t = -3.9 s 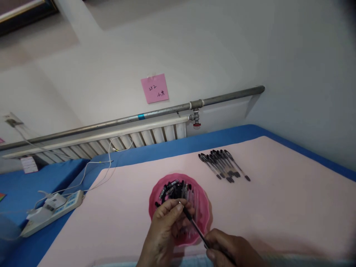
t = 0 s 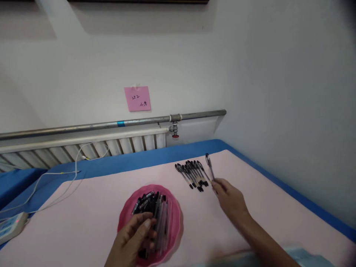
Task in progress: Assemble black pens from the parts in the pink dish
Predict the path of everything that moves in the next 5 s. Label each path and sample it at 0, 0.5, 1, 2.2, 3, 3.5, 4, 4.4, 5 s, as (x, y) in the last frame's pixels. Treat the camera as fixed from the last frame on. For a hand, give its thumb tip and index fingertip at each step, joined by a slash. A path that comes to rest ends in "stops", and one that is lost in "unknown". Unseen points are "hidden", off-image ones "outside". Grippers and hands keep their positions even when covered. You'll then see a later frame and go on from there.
black gel pen: (211, 169) (207, 174) stops
black ink refill: hidden hidden (209, 196) (192, 210) (189, 214) (176, 225) (212, 206) (211, 209) (210, 211)
clear pen barrel: hidden hidden hidden (155, 207) (157, 211) (142, 212) (161, 243) (168, 245) (173, 244)
clear and black pen cap: (208, 159) (202, 166) stops
left hand: (151, 217)/(150, 214) (128, 208)/(130, 208) (147, 227)/(151, 224) (154, 222)/(160, 220) (158, 223)/(156, 229) (143, 212)/(147, 205) (171, 243)/(177, 233) (174, 249)/(182, 243) (176, 251)/(184, 246)
right hand: (213, 183)/(210, 183) (210, 177)/(209, 180) (204, 192)/(199, 190) (188, 214)/(190, 230) (187, 221)/(190, 235) (177, 242)/(181, 256) (203, 208)/(202, 208) (203, 211)/(201, 212) (200, 217)/(197, 220)

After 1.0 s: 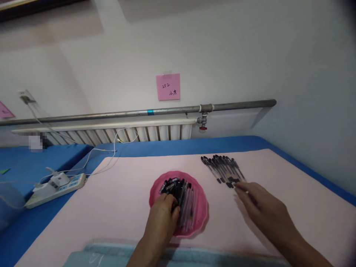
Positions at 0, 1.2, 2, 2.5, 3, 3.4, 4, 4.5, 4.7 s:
black ink refill: (246, 194) (226, 202) (221, 205) (207, 212) (254, 203) (254, 206) (251, 207) (192, 187) (204, 199)
clear pen barrel: hidden (184, 191) (185, 196) (173, 193) (192, 223) (199, 226) (204, 227) (197, 217) (207, 220)
left hand: (175, 207)/(178, 205) (184, 204)/(189, 204) (186, 206)/(183, 210) (175, 193)/(177, 188) (202, 225)/(207, 219) (205, 231)/(212, 229) (207, 233)/(215, 232) (200, 211)/(204, 216) (213, 223)/(215, 225)
right hand: (239, 188)/(233, 186) (221, 205)/(223, 220) (219, 211)/(221, 224) (209, 226)/(212, 239) (242, 202)/(240, 203) (244, 205)/(240, 205) (239, 210)/(233, 212) (211, 233)/(210, 240) unknown

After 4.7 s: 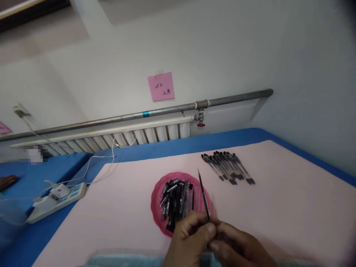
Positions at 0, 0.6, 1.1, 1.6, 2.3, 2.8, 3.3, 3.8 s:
clear pen barrel: (210, 222) (223, 208) (223, 208) (223, 208) (221, 209) stops
left hand: (215, 226)/(218, 227) (156, 198)/(160, 194) (164, 215)/(165, 211) (163, 205)/(167, 207) (161, 205)/(163, 200) (160, 204)/(163, 201) (164, 195)/(164, 196) (163, 193)/(162, 192)

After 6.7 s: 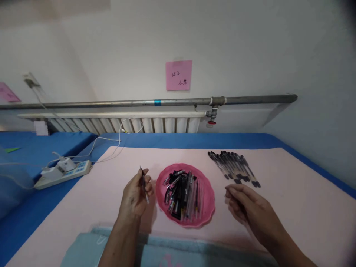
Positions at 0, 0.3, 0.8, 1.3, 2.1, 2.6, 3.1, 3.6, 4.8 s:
clear pen barrel: (145, 187) (145, 188) (155, 187) (164, 180) (164, 179) (166, 180) (168, 181) (168, 182) (152, 178)
black pen grip section: (142, 174) (143, 174) (149, 174) (152, 175) (151, 176) (153, 178) (154, 178) (154, 178) (143, 170)
small black end plug: hidden hidden hidden (192, 171) (182, 179) (184, 181) (185, 184) (186, 187) (166, 189)
left hand: (144, 169)/(146, 171) (146, 169)/(148, 171) (150, 171)/(154, 172) (163, 178)/(160, 173) (163, 176)/(160, 175) (167, 177)/(165, 177) (168, 177)/(165, 178) (168, 177)/(166, 177) (157, 172)/(154, 174)
right hand: (228, 187)/(227, 190) (201, 173)/(197, 177) (194, 177)/(188, 177) (194, 172)/(193, 175) (184, 179)/(183, 178) (187, 180)/(181, 177) (183, 185)/(186, 193) (184, 191)/(181, 191) (182, 206)/(177, 212)

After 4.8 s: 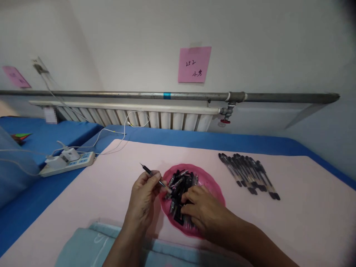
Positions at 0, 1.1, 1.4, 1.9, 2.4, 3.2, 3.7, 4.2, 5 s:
clear pen barrel: (157, 179) (158, 180) (156, 180) (154, 178) (151, 177) (154, 181) (159, 195) (174, 199) hidden
black pen grip section: (147, 169) (148, 170) (146, 170) (144, 168) (141, 168) (146, 169) (164, 174) (183, 188) hidden
small black end plug: (172, 194) (172, 193) (171, 194) (169, 190) (166, 190) (164, 200) (153, 217) hidden hidden
left hand: (162, 173)/(159, 174) (163, 173)/(160, 173) (161, 172)/(157, 172) (158, 171)/(154, 170) (155, 170)/(152, 170) (158, 175)/(157, 174) (170, 183)/(172, 184) (184, 191)/(179, 208) (185, 198)/(177, 212)
right hand: (188, 212)/(181, 218) (187, 197)/(173, 187) (189, 201)/(178, 200) (190, 191)/(182, 194) (181, 180)/(181, 187) (178, 183)/(174, 187) (181, 177)/(181, 182) (196, 183)/(196, 179) (193, 195)/(192, 192)

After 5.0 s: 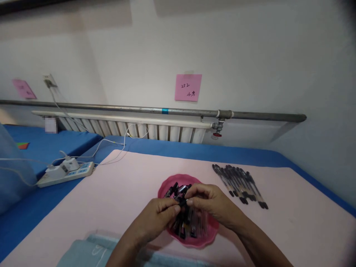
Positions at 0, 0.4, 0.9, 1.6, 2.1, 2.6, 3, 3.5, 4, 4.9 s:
clear pen barrel: hidden hidden hidden hidden hidden hidden (155, 184) (152, 186) (161, 194) (165, 190)
black pen grip section: hidden hidden hidden hidden hidden hidden (158, 177) (155, 178) (164, 187) (168, 185)
left hand: (181, 205)/(174, 219) (181, 200)/(173, 214) (182, 195)/(181, 210) (182, 194)/(185, 206) (182, 195)/(184, 208) (180, 198)/(187, 203) (159, 182)/(162, 190) (158, 183)/(160, 190) (162, 194)/(163, 198) (165, 188)/(167, 200)
right hand: (188, 202)/(188, 199) (186, 188)/(181, 192) (183, 190)/(179, 187) (183, 186)/(181, 188) (184, 185)/(183, 187) (183, 186)/(185, 192) (195, 176)/(192, 178) (192, 183)/(188, 185) (192, 185)/(187, 188) (188, 184)/(184, 184)

